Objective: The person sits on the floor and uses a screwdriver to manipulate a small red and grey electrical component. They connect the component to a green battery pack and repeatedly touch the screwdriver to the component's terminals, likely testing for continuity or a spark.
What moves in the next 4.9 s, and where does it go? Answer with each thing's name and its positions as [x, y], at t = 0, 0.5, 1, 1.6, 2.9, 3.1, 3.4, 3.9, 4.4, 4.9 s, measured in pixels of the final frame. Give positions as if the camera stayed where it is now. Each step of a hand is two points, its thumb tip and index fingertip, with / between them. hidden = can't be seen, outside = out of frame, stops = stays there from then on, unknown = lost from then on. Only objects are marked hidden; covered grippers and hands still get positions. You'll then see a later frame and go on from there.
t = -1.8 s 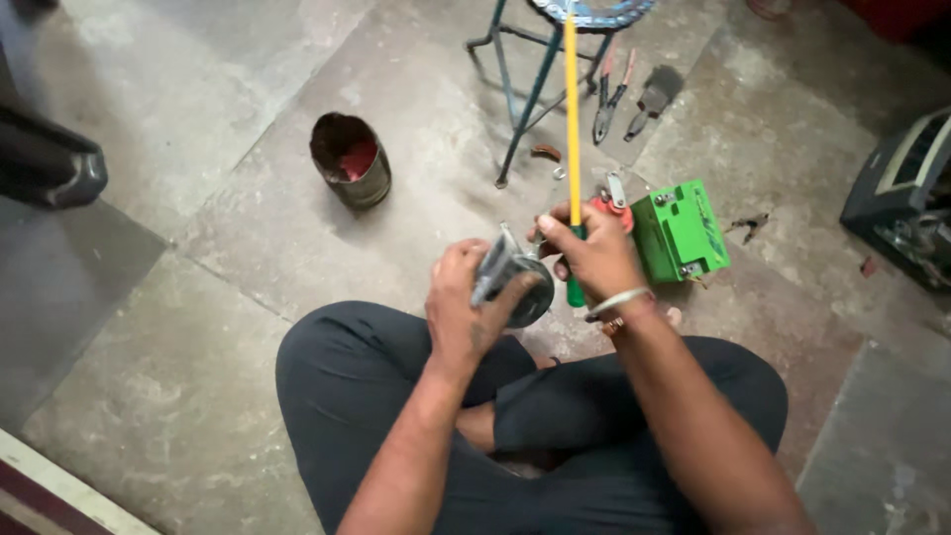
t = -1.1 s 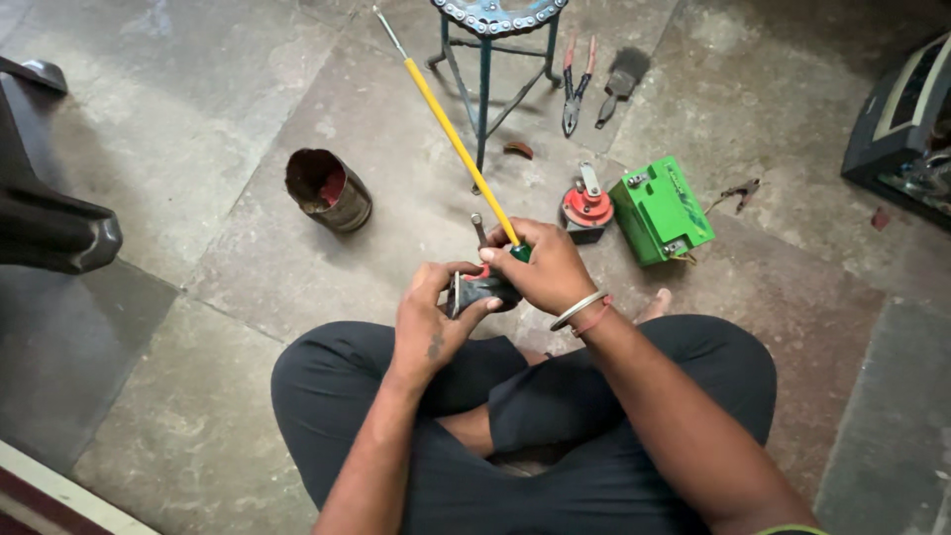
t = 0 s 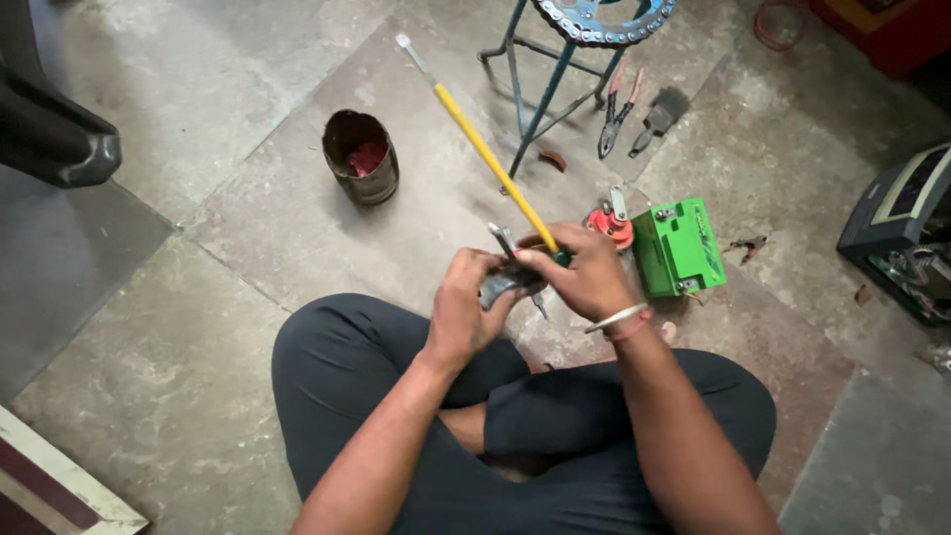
red and grey horn with metal bracket: [508, 282] [439, 225] [435, 225] [430, 232] [454, 170] [459, 151] [466, 145] stops
long yellow screwdriver with green handle: [490, 160] [544, 292] [542, 308] [537, 319] [520, 227] [517, 219] [513, 207] [517, 213] [521, 200] [521, 207]
small silver spanner: [504, 242] [385, 210] [391, 215] [396, 215] [465, 130] [478, 115] [487, 109] [494, 112] [492, 113] hidden
left hand: [520, 289]/[501, 261] [449, 234]/[417, 223] [447, 236]/[413, 227] [439, 243]/[407, 231] [457, 176]/[443, 159] [458, 157]/[448, 138] [462, 145]/[456, 128] [460, 146]/[460, 128] [460, 149]/[458, 130] [466, 148]/[466, 140]
right hand: [519, 252]/[522, 236] [615, 382]/[606, 333] [614, 397]/[601, 348] [602, 401]/[594, 349] [562, 287]/[558, 255] [548, 273]/[546, 244] [543, 261]/[542, 234] [547, 263]/[539, 243] [559, 257]/[559, 231] [552, 262]/[557, 239]

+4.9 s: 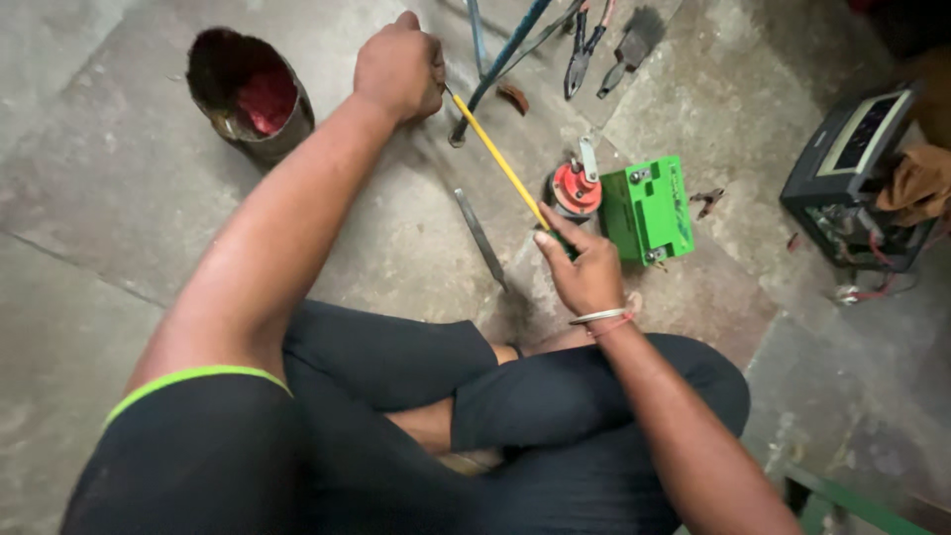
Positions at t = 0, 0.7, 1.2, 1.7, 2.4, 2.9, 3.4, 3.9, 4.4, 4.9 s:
red and grey horn with metal bracket: [440, 74] [407, 75] outside outside outside outside [381, 20] [407, 46] [427, 78] [442, 131]
long yellow screwdriver with green handle: [505, 168] [503, 213] outside [457, 8] [500, 165] [496, 169] [489, 174] stops
small silver spanner: hidden hidden hidden hidden hidden hidden [494, 160] [457, 23] [426, 9] [456, 78]
left hand: [432, 77]/[432, 66] [418, 92]/[395, 51] [235, 17]/outside [148, 9]/outside outside [353, 56]/outside [379, 83]/outside [392, 104]/[402, 26] [423, 130]/[412, 54] [430, 154]/[432, 113]
right hand: [539, 241]/[546, 211] [531, 280]/[538, 263] outside outside [540, 234]/[542, 209] [432, 40]/[429, 45] [496, 111]/[492, 66] [472, 16]/outside [424, 3]/outside [457, 78]/[454, 77]

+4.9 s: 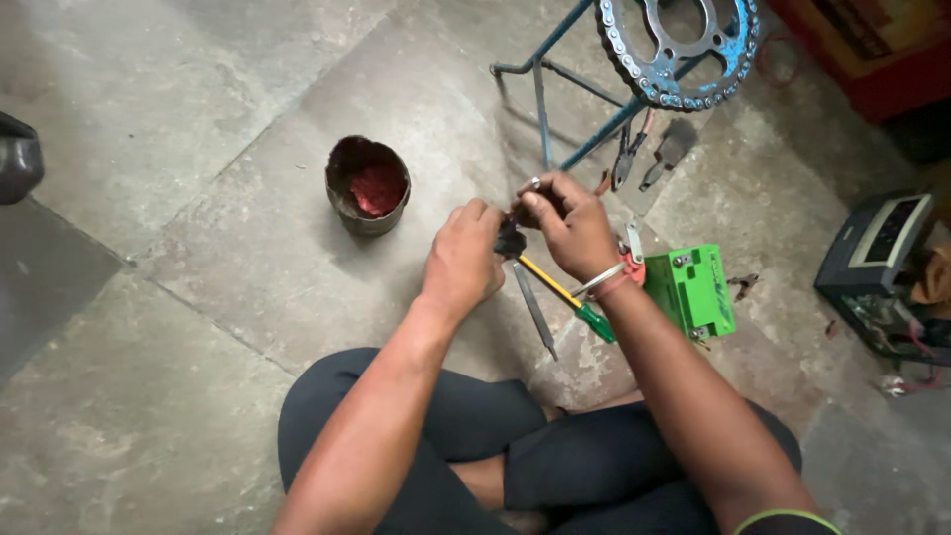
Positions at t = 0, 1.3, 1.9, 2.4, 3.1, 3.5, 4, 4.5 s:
red and grey horn with metal bracket: [508, 238] [487, 250] [485, 240] [486, 242] [480, 242] [474, 238] [459, 257] [503, 281]
long yellow screwdriver with green handle: [553, 285] [535, 267] [551, 332] [551, 314] [545, 305] [553, 334] [547, 289] [538, 322]
small silver spanner: [525, 196] [479, 199] [461, 184] [467, 186] [486, 177] hidden hidden hidden
left hand: [495, 256]/[501, 223] [486, 254]/[477, 227] [485, 249]/[468, 223] [486, 247]/[468, 225] [481, 246]/[463, 222] [478, 240]/[457, 217] [468, 252]/[450, 213] [493, 276]/[487, 260]
right hand: [526, 197]/[523, 195] [566, 289]/[564, 283] [578, 401]/[577, 360] [590, 392]/[581, 349] [582, 359]/[570, 323] [581, 390]/[565, 367] [561, 349]/[566, 339] [530, 305]/[523, 282]

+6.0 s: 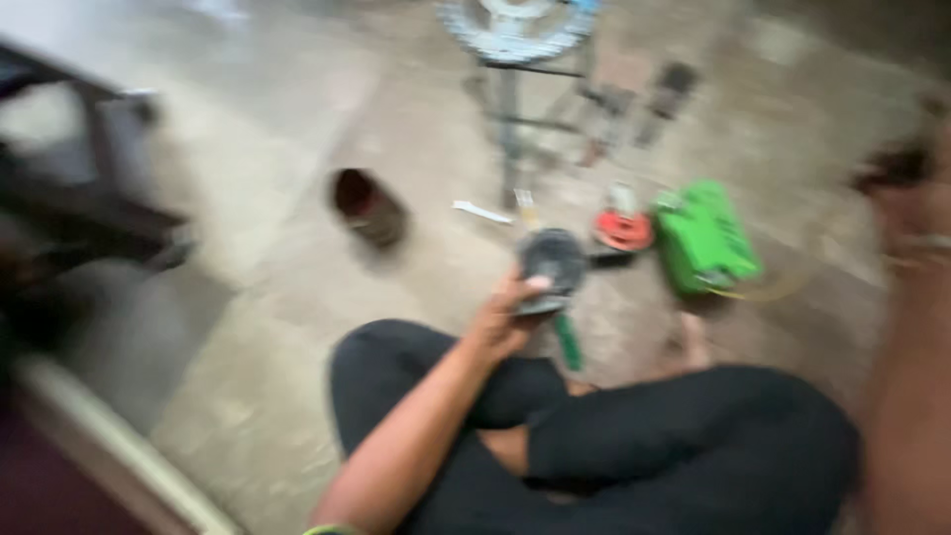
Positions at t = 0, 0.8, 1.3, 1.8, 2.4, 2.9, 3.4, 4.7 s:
red and grey horn with metal bracket: [548, 269] [674, 247] [680, 220] [680, 243] [677, 248] [684, 248] [698, 246] [686, 245]
alligator clip on yellow wire: hidden [734, 252] [711, 233] [701, 241] [697, 249] [706, 247] [704, 241] [697, 245]
left hand: [544, 285]/[553, 259] [663, 254]/[669, 237] [664, 232]/[675, 211] [661, 250]/[679, 232] [664, 252]/[681, 229] [670, 257]/[691, 229] [684, 250]/[702, 233] [672, 245]/[689, 231]
right hand: [817, 159]/[792, 150] [747, 279]/[750, 253] [741, 260]/[737, 255] [737, 267]/[727, 265] [734, 275]/[726, 263] [731, 271]/[742, 252] [736, 257]/[745, 243] [730, 264]/[745, 246]

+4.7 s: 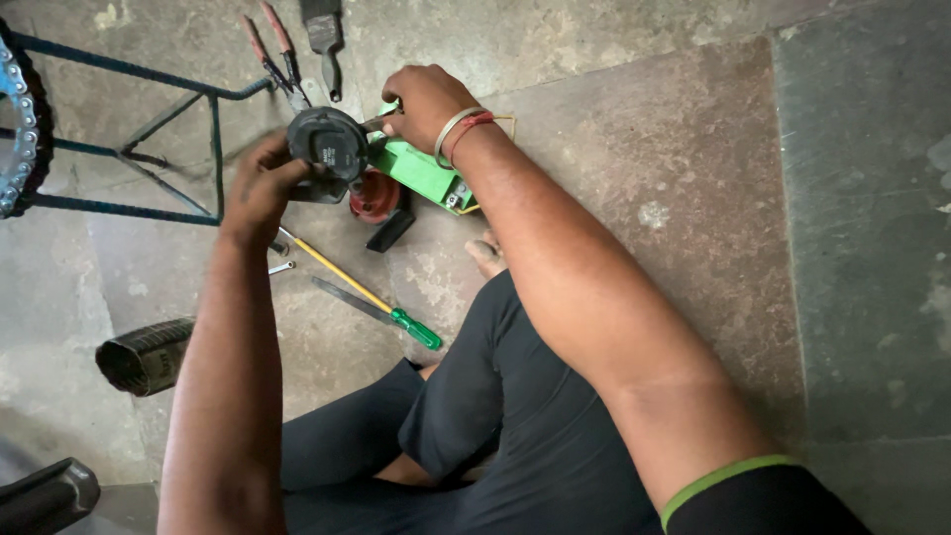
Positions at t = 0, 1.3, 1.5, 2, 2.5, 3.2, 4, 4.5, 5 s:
red and grey horn with metal bracket: [327, 152] [292, 217] [274, 219] [259, 181] [259, 158] [244, 104] [298, 115] [318, 120] [318, 119]
long yellow screwdriver with green handle: [354, 284] [354, 284] [354, 284] [354, 284] [328, 251] [454, 66] outside [282, 10] [301, 11]
alligator clip on yellow wire: [379, 123] [343, 203] [324, 217] [320, 193] [332, 183] [333, 156] [351, 184] [350, 188] [361, 184]
left hand: [308, 165]/[320, 136] [301, 243]/[255, 211] [301, 252]/[251, 214] [290, 192]/[269, 172] [297, 179]/[286, 151] [294, 146]/[294, 116] [332, 151]/[346, 163] [286, 148]/[326, 128] [304, 137]/[301, 119]
right hand: [387, 126]/[388, 97] [362, 228]/[352, 197] [344, 240]/[331, 210] [369, 279]/[363, 258] [415, 281]/[425, 257] [482, 259]/[490, 240] [337, 111]/[333, 73] [342, 97]/[341, 75] [355, 86]/[354, 62]

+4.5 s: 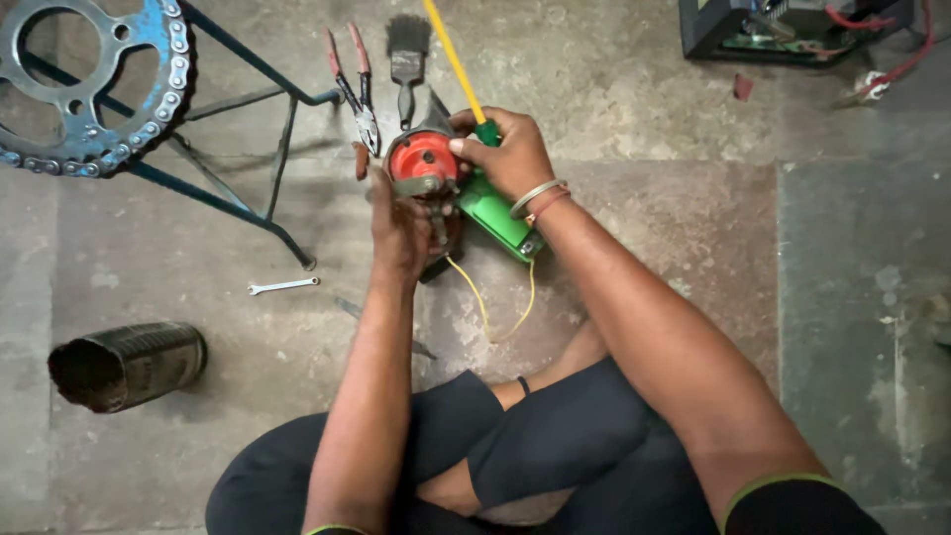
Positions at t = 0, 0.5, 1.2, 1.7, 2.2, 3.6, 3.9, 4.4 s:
red and grey horn with metal bracket: [425, 158] [418, 156] [429, 155] [435, 148] [443, 144] [420, 132] [429, 139] [431, 145]
long yellow screwdriver with green handle: [455, 62] [546, 84] [644, 163] [620, 159] [607, 152] [636, 165] [639, 211] [639, 211]
alligator clip on yellow wire: [440, 226] [438, 224] hidden hidden hidden [443, 204] [454, 211] [454, 208]
left hand: [395, 175]/[429, 166] [408, 169]/[393, 150] [434, 172]/[398, 152] [445, 163]/[401, 143] [453, 157]/[412, 136] [389, 137]/[423, 140] [397, 142]/[443, 147] [399, 145]/[438, 148]
right hand: [453, 145]/[453, 125] [515, 144]/[513, 124] [593, 256]/[585, 241] [588, 267]/[583, 248] [585, 268]/[578, 251] [643, 219]/[661, 200] [472, 232]/[473, 227] [450, 236]/[463, 209]

